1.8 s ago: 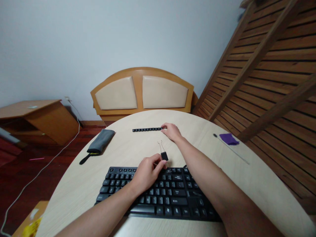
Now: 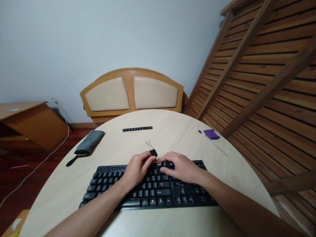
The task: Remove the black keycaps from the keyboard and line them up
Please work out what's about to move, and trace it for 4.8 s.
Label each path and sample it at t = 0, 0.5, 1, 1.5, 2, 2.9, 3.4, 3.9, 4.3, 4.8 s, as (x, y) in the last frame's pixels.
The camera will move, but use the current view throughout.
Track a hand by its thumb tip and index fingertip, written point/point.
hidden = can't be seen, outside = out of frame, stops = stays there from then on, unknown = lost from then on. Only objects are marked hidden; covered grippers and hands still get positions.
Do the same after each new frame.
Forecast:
black binder clip: (154, 153) (154, 153) (160, 161) (153, 151) (153, 153) stops
black keycap: hidden hidden hidden hidden (157, 162) (157, 121) (156, 124) (154, 126) stops
left hand: (155, 156)/(155, 164) (155, 157)/(155, 165) (159, 164)/(159, 168) (155, 155)/(154, 164) stops
right hand: (162, 168)/(159, 164) (162, 168)/(159, 164) (161, 167)/(160, 165) (160, 167)/(158, 164) (160, 168)/(158, 163) (158, 124)/(157, 121) (157, 128)/(156, 126) (156, 128)/(155, 126) (155, 128)/(155, 126) (160, 133)/(159, 126)

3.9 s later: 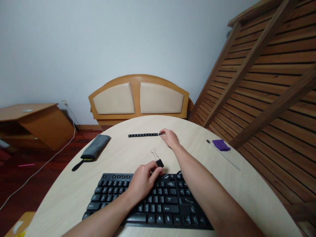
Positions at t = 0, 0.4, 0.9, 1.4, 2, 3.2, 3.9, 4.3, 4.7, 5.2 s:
black binder clip: (160, 163) (160, 163) (160, 164) (161, 165) (163, 163) (169, 173) (166, 170) (166, 169) (164, 164) (163, 163)
left hand: (162, 168)/(162, 175) (162, 167)/(162, 175) (162, 168)/(162, 175) (164, 170)/(166, 176) (166, 168)/(164, 176) (170, 177)/(168, 182) (169, 175)/(169, 179) (168, 174)/(168, 179) (166, 170)/(168, 175) (165, 168)/(166, 176)
right hand: (161, 136)/(160, 133) (161, 135)/(160, 133) (166, 142)/(165, 133) (175, 170)/(171, 172) (176, 172)/(171, 173) (175, 173)/(171, 175) (173, 179)/(171, 177) (174, 179)/(171, 177) (173, 178)/(170, 176) (172, 181)/(168, 172)

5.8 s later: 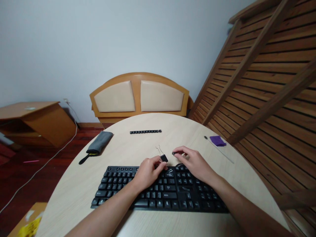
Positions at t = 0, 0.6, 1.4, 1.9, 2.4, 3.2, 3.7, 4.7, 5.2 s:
black keyboard: (159, 188) (159, 188) (159, 188) (159, 188) (159, 188) (156, 189) (145, 191) stops
black keycap: (174, 153) (166, 128) (163, 130) stops
right hand: (175, 154)/(172, 151) (166, 130)/(164, 128) (163, 132)/(162, 130) (163, 132)/(162, 130) (163, 133)/(162, 129) (179, 172)/(176, 170) (169, 172)/(166, 168) (167, 170)/(166, 168) (170, 172)/(167, 162)

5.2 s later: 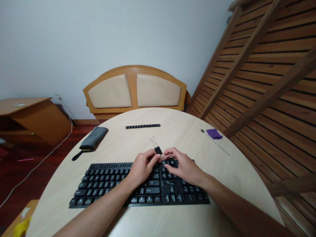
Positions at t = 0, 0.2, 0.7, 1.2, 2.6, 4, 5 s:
black keycap: hidden hidden (164, 164) (168, 131) (163, 125) stops
right hand: (166, 165)/(163, 156) (165, 166)/(162, 162) (164, 171)/(162, 166) (169, 133)/(167, 131) (162, 126)/(162, 125) (169, 166)/(165, 164) (165, 165)/(164, 164)

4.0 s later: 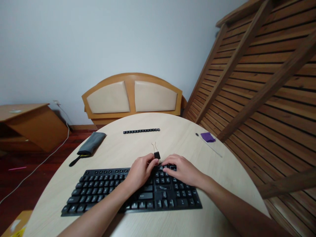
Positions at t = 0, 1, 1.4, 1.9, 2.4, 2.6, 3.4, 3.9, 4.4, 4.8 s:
black binder clip: (157, 155) (154, 154) (154, 154) (154, 154) (150, 155) stops
black keycap: hidden hidden hidden (159, 165) (159, 160) (160, 158) (166, 133) (162, 129) stops
right hand: (164, 169)/(161, 167) (160, 168)/(159, 167) (162, 169)/(159, 161) (160, 170)/(159, 168) (160, 163)/(159, 164) (161, 159)/(160, 159) (167, 135)/(165, 133) (163, 131)/(161, 129) stops

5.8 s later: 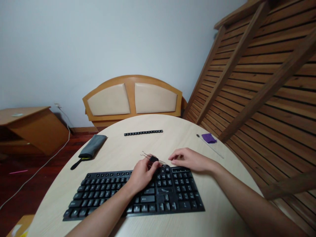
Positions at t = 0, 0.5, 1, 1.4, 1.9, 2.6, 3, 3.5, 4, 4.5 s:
black binder clip: (154, 159) (157, 161) (165, 164) (163, 161) (159, 157) stops
black keycap: hidden hidden hidden hidden hidden (164, 164) (171, 141) (166, 131) stops
left hand: (159, 161)/(160, 165) (161, 164)/(161, 168) (166, 168)/(165, 172) (165, 165)/(164, 172) (162, 161)/(162, 167) stops
right hand: (172, 162)/(168, 162) (171, 170)/(166, 168) (171, 170)/(169, 170) (169, 171)/(167, 170) (167, 171)/(165, 166) (165, 163)/(164, 164) (171, 142)/(169, 140) (167, 133)/(166, 131) stops

